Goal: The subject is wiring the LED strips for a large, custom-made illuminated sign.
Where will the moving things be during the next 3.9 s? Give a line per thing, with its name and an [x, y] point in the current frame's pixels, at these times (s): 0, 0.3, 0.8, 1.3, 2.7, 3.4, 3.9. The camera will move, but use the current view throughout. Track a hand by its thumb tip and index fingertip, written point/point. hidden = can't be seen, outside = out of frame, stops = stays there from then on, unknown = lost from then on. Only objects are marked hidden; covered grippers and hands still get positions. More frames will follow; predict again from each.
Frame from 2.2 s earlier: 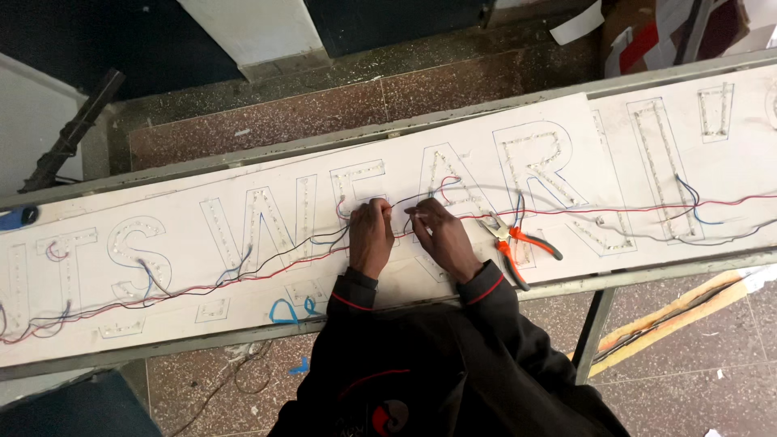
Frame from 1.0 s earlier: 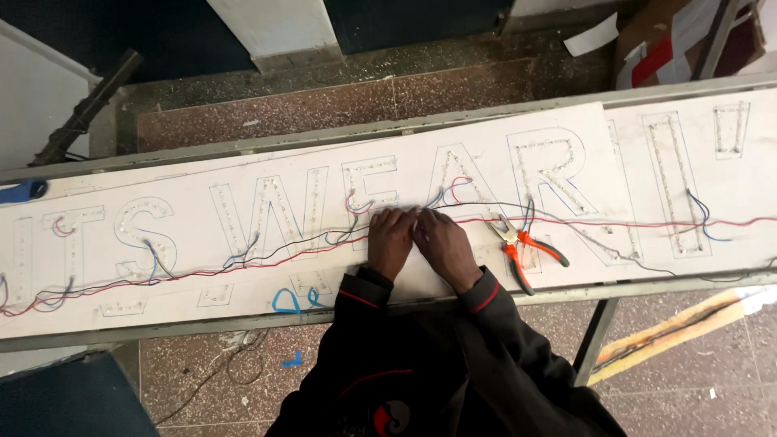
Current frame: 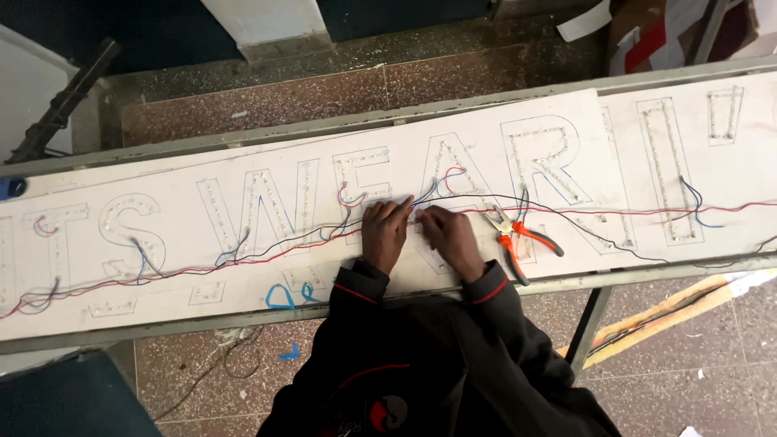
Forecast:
right hand: [421, 216]/[422, 225] [407, 215]/[408, 223] [406, 223]/[412, 222] [408, 229]/[414, 224] [408, 200]/[412, 199] [411, 202]/[411, 200] [413, 196]/[414, 197]

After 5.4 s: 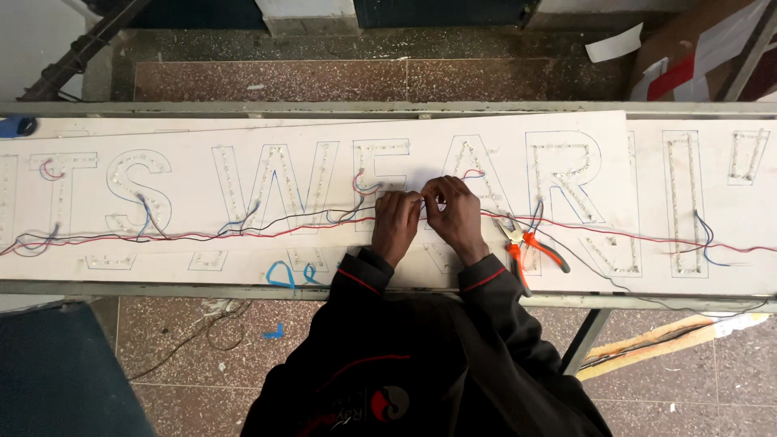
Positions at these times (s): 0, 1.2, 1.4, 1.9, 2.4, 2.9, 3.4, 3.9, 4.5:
short blue lead wire: hidden [444, 191] [444, 192] [445, 192] [435, 199] [426, 206] [447, 189] stops
right hand: [423, 192]/[426, 195] [426, 211]/[420, 200] [427, 210]/[424, 200] [422, 210]/[426, 210] [426, 195]/[428, 198] [435, 189]/[435, 192] [424, 208]/[430, 194] [422, 205]/[426, 205] [421, 193]/[427, 194]

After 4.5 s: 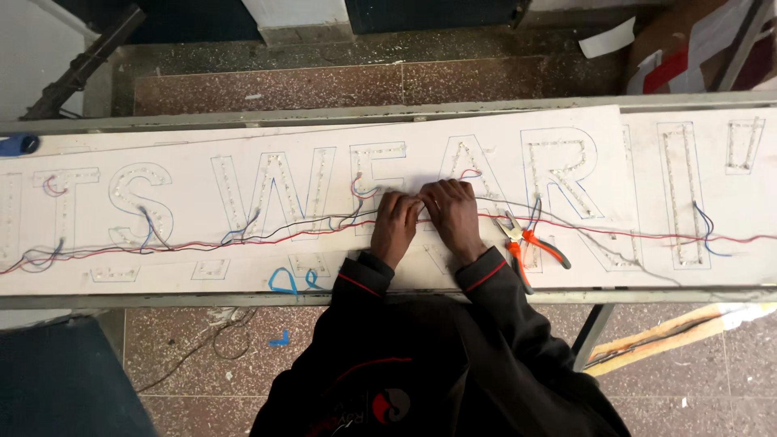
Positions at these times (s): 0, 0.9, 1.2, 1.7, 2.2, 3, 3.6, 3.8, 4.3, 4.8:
right hand: [417, 195]/[424, 196] [424, 208]/[427, 212] [420, 209]/[427, 210] [419, 202]/[420, 203] [417, 194]/[418, 196] [424, 218]/[430, 199] [416, 207]/[418, 210] [422, 202]/[422, 204] stops

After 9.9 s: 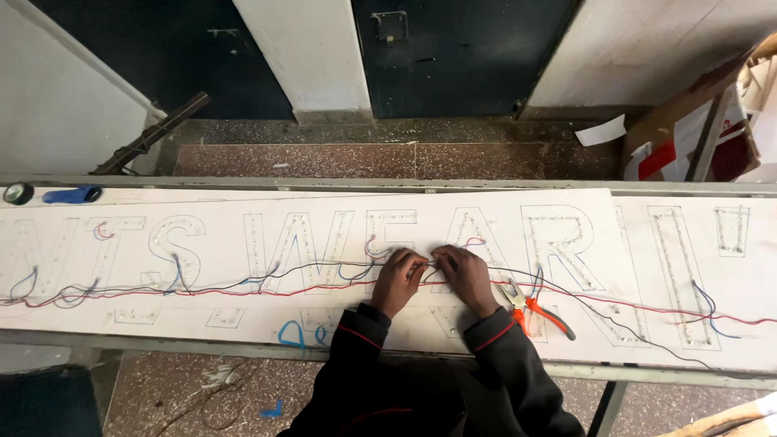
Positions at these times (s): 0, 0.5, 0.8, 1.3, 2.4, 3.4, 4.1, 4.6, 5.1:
left hand: [427, 265]/[426, 263] [427, 265]/[427, 266] [426, 267]/[428, 264] [361, 269]/[363, 262] [344, 269]/[340, 267] [340, 270]/[345, 272] [343, 271]/[346, 269] [343, 271]/[346, 267] [367, 267]/[356, 255]
right hand: [437, 258]/[433, 255] [438, 257]/[434, 255] [439, 258]/[434, 254] [443, 259]/[435, 255] [442, 257]/[438, 255] [441, 258]/[437, 256] [442, 258]/[438, 256] [444, 259]/[439, 256] [447, 280]/[443, 273]

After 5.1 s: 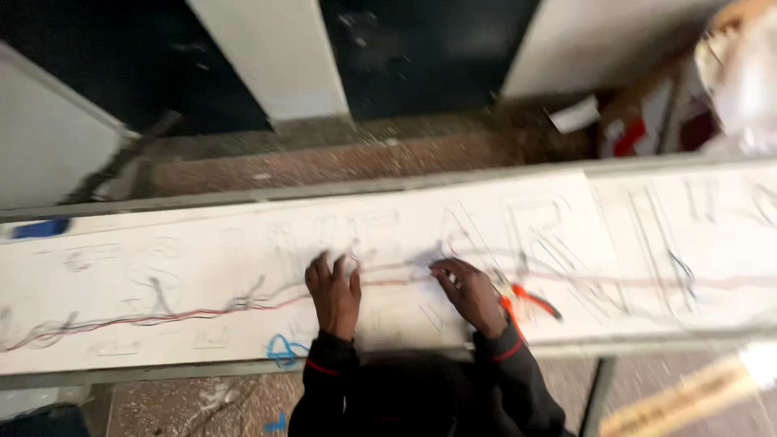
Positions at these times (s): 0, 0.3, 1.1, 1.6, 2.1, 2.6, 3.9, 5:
orange-handled pliers: [516, 295] [516, 295] [507, 294] [511, 290] [541, 306] [561, 295] [568, 315] [549, 320]
long black wire: [419, 261] [436, 255] [435, 255] [435, 257] [443, 260] [444, 253] stops
long red wire: [413, 282] [413, 282] [413, 282] [413, 282] [413, 282] [413, 282] [541, 273] [535, 288]
left hand: [356, 270]/[344, 259] [447, 282]/[447, 266] [452, 271]/[444, 271] [448, 269]/[444, 272] [456, 278]/[451, 279] [465, 282]/[447, 279] [528, 278]/[522, 279] [531, 287]/[529, 281]
right hand: [436, 275]/[432, 269] [465, 319]/[462, 307] [495, 300]/[509, 290] [505, 298]/[526, 286] [530, 310]/[548, 311] [551, 303]/[568, 300] [544, 327]/[539, 329] [537, 322]/[531, 320]

